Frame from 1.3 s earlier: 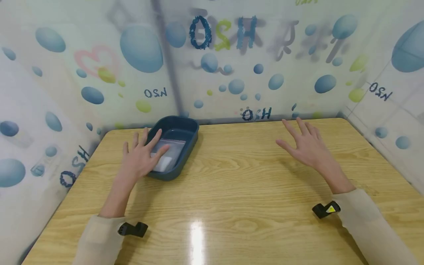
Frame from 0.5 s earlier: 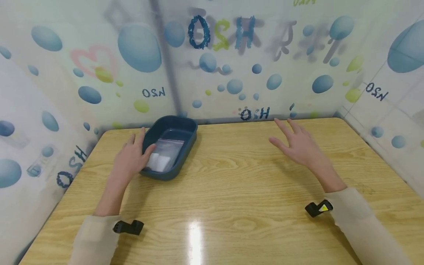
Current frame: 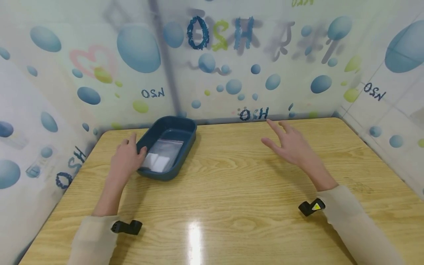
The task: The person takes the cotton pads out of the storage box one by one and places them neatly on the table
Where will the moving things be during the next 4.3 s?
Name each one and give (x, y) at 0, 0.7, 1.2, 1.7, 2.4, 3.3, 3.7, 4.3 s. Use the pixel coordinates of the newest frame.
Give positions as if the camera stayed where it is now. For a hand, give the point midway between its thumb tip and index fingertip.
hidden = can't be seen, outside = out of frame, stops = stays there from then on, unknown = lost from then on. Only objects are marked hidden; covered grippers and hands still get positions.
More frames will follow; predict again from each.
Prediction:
dark blue plastic storage box: (167, 148) (167, 148) (169, 149) (172, 148) (175, 148) (180, 147) stops
left hand: (136, 141) (134, 146) (137, 146) (141, 145) (145, 146) (150, 147) stops
right hand: (262, 130) (256, 127) (248, 129) (240, 130) (228, 129) (212, 129) (205, 130) (196, 133)

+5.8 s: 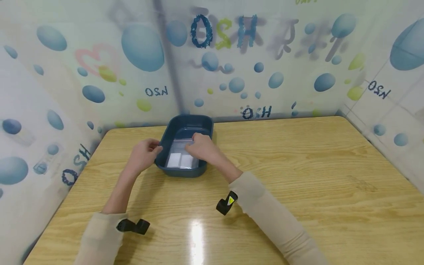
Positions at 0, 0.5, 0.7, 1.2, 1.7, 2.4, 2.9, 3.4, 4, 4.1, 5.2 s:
white cotton pad in clear zip bag: (181, 153) (181, 153) (180, 153) (179, 151) (178, 150) (178, 148) (179, 147) (179, 144) (181, 139) (182, 138) (194, 131)
right hand: (187, 144) (184, 149) (185, 150) (186, 153) (185, 149) (180, 143) (181, 143) (180, 140) (182, 136) (183, 134) (194, 122)

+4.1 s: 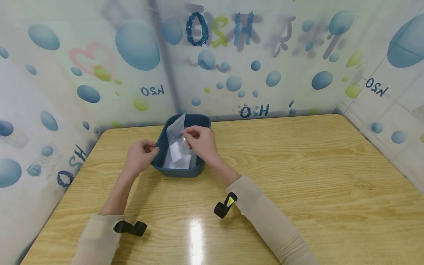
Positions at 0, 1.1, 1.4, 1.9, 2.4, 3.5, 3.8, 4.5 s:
white cotton pad in clear zip bag: (178, 138) (189, 131) (194, 128) (203, 124) (210, 123) (223, 127) (223, 129) (223, 135)
right hand: (179, 134) (190, 121) (195, 117) (205, 112) (213, 109) (225, 114) (225, 117) (225, 123)

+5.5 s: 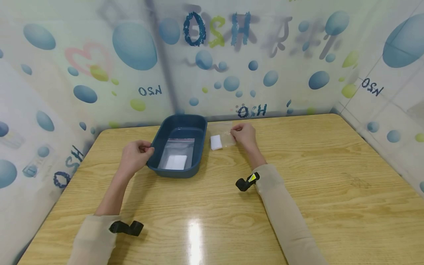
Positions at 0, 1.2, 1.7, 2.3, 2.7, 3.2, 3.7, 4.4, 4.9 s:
right hand: (228, 131) (233, 130) (234, 127) (228, 120) (223, 117) (215, 116) (201, 120) (191, 129) (184, 133)

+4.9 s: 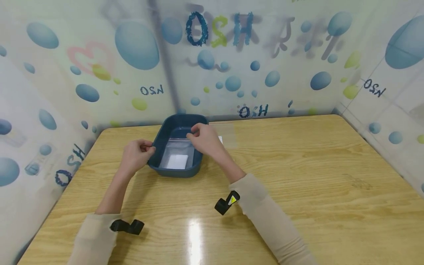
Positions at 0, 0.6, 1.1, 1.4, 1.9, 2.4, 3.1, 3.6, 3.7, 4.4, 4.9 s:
white cotton pad in clear zip bag: (178, 155) (178, 155) (178, 155) (176, 154) (176, 154) (175, 152) (174, 150) (173, 151) (173, 152) (175, 150) (177, 146)
right hand: (186, 132) (181, 139) (179, 149) (178, 153) (180, 150) (182, 149) (175, 147) (175, 144) (174, 143) (177, 138) (180, 133)

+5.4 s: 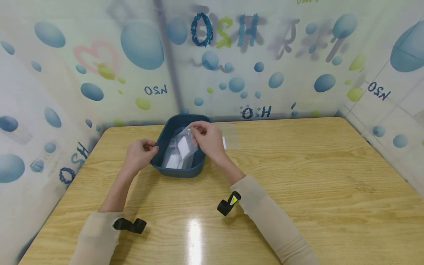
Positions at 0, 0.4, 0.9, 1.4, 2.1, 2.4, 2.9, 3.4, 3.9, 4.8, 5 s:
white cotton pad in clear zip bag: (185, 144) (190, 139) (200, 130) (208, 128) (224, 120) (232, 120) (242, 121) (247, 125) (252, 131) (256, 136) (256, 136)
right hand: (186, 128) (191, 123) (202, 115) (210, 111) (228, 105) (236, 105) (246, 106) (250, 112) (253, 118) (258, 126) (259, 126)

